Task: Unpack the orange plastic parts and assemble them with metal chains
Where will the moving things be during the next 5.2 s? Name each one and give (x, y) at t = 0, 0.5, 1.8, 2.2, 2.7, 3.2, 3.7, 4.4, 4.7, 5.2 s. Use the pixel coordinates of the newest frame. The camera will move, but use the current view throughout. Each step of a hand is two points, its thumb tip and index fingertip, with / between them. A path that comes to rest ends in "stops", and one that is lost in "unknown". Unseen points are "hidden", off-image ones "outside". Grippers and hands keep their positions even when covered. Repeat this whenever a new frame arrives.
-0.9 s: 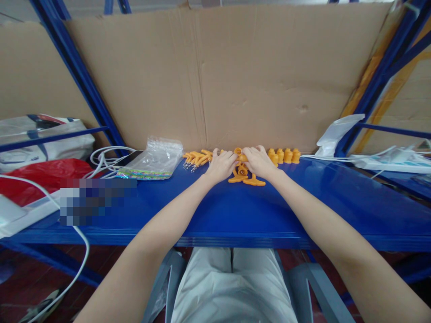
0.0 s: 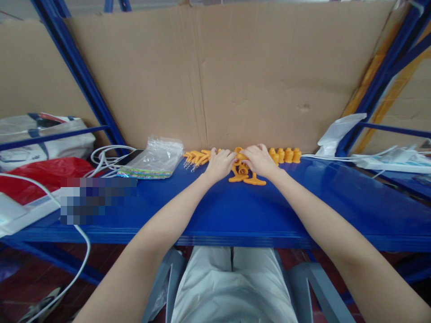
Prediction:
orange T-handle with metal spiral: (231, 156) (230, 157) (219, 155) (211, 152) (209, 153) (209, 154) (209, 154) hidden hidden hidden
orange plastic sleeve: (242, 156) (244, 155) hidden (283, 161) stops
left hand: (234, 158)/(235, 158) (236, 158)/(238, 156) (218, 156)/(220, 153) (216, 156)/(218, 153) (222, 166)/(223, 161) (221, 166)/(219, 162) (225, 166)/(227, 159) (216, 166)/(218, 164) (215, 168)/(218, 163) (217, 164)/(214, 159)

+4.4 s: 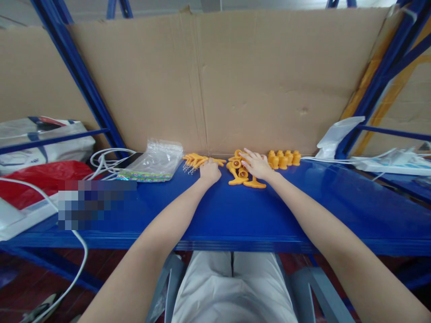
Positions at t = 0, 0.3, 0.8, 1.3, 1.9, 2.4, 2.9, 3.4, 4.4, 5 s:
orange T-handle with metal spiral: hidden hidden (237, 158) (236, 158) (237, 149) (230, 159) stops
orange plastic sleeve: hidden hidden (249, 158) (249, 156) (248, 152) (242, 159) (241, 160) (242, 159) (242, 161) (241, 162)
left hand: (216, 169)/(218, 166) (215, 170)/(218, 165) (217, 167)/(214, 161) (215, 167)/(216, 165) (227, 161)/(232, 147) (230, 161)/(234, 161) (230, 163)/(234, 163) (230, 162)/(232, 165) stops
right hand: (241, 160)/(238, 154) (241, 161)/(238, 155) (251, 159)/(250, 158) (250, 162)/(249, 158) (256, 154)/(249, 151) (248, 158)/(237, 158) (249, 158)/(239, 158) (250, 158)/(242, 153) (241, 164)/(237, 159) (241, 165)/(237, 161)

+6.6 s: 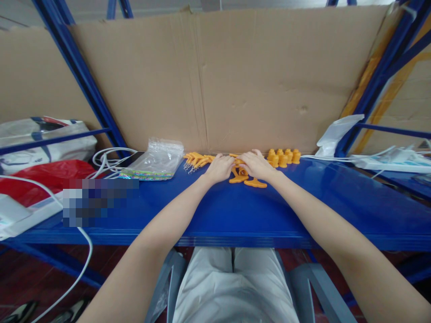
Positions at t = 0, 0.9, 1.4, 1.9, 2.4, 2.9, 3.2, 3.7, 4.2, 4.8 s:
orange T-handle with metal spiral: (231, 160) (231, 160) (229, 161) (229, 162) (230, 163) (230, 163) (229, 163) (223, 159) (216, 151) (219, 156)
orange plastic sleeve: (241, 161) (241, 163) (247, 159) (281, 144) (295, 159) (291, 163) stops
left hand: (232, 164)/(233, 167) (234, 164)/(234, 167) (231, 163)/(231, 166) (232, 164)/(231, 166) (232, 165)/(231, 166) (232, 165)/(232, 166) (232, 165)/(231, 166) (227, 162)/(228, 163) (214, 156)/(218, 154) (214, 166)/(219, 160)
right hand: (240, 164)/(235, 160) (239, 165)/(236, 162) (246, 162)/(243, 160) (276, 143)/(278, 143) (295, 156)/(297, 157) (290, 161)/(295, 159) (289, 163)/(294, 158) (290, 163)/(293, 158) (288, 159)/(293, 155) (293, 154)/(294, 149)

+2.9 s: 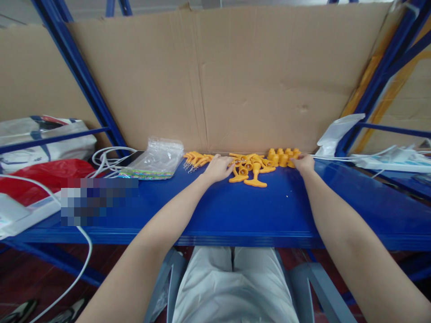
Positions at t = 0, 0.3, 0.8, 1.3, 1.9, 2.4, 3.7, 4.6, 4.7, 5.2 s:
orange T-handle with metal spiral: (230, 162) (229, 162) (223, 159) (216, 150) (219, 155) (213, 155) (210, 155) hidden hidden hidden
left hand: (232, 164)/(232, 165) (232, 164)/(231, 165) (227, 161)/(228, 162) (214, 156)/(218, 153) (214, 165)/(219, 159) (215, 167)/(218, 162) (223, 164)/(224, 158) (223, 157)/(229, 156) (224, 158)/(230, 156) (228, 162)/(230, 163)
right hand: (290, 160)/(295, 158) (289, 163)/(294, 158) (291, 162)/(293, 157) (289, 158)/(293, 154) (293, 153)/(294, 148) (276, 143)/(273, 138) (239, 158)/(233, 158) (236, 151)/(240, 151) (237, 154)/(239, 154) (247, 161)/(237, 154)

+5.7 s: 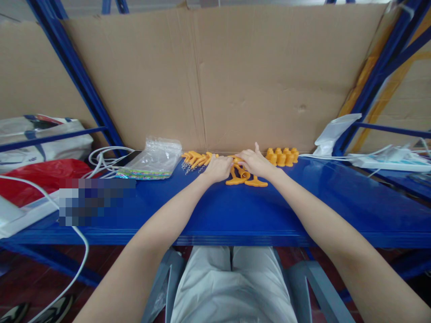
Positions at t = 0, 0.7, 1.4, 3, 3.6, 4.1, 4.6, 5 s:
orange T-handle with metal spiral: (228, 160) (230, 160) (230, 159) (214, 147) (207, 151) (208, 151) (214, 152) (213, 152)
orange plastic sleeve: (238, 160) (239, 160) (239, 160) hidden (297, 160) stops
left hand: (230, 163)/(230, 164) (232, 165)/(232, 165) (232, 162)/(232, 162) (214, 157)/(219, 155) (211, 160)/(213, 158) (211, 164)/(213, 160) (212, 165)/(214, 160) (215, 165)/(217, 160)

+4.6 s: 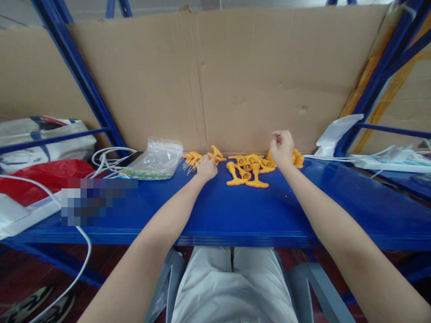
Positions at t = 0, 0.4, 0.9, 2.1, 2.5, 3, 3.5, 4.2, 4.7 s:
orange T-handle with metal spiral: (236, 182) (236, 182) (236, 183) (228, 172) (227, 162) (228, 161) (227, 155) (226, 156) (225, 159)
orange plastic sleeve: (231, 168) (231, 168) (232, 168) (230, 165) (235, 163) (239, 162) (240, 159) (241, 159) (264, 150)
left hand: (213, 165)/(216, 160) (216, 166)/(219, 161) (222, 169)/(224, 163) (222, 168)/(222, 168) (223, 168)/(227, 165) (233, 164)/(238, 157) (228, 160)/(230, 155) (230, 162)/(230, 158) (226, 162)/(225, 161)
right hand: (274, 138)/(267, 135) (235, 174)/(233, 179) (237, 178)/(229, 178) (235, 171)/(227, 175) (235, 163)/(232, 163) (241, 161)/(237, 161) (241, 162)/(241, 160) (247, 161)/(242, 157) (262, 151)/(258, 147)

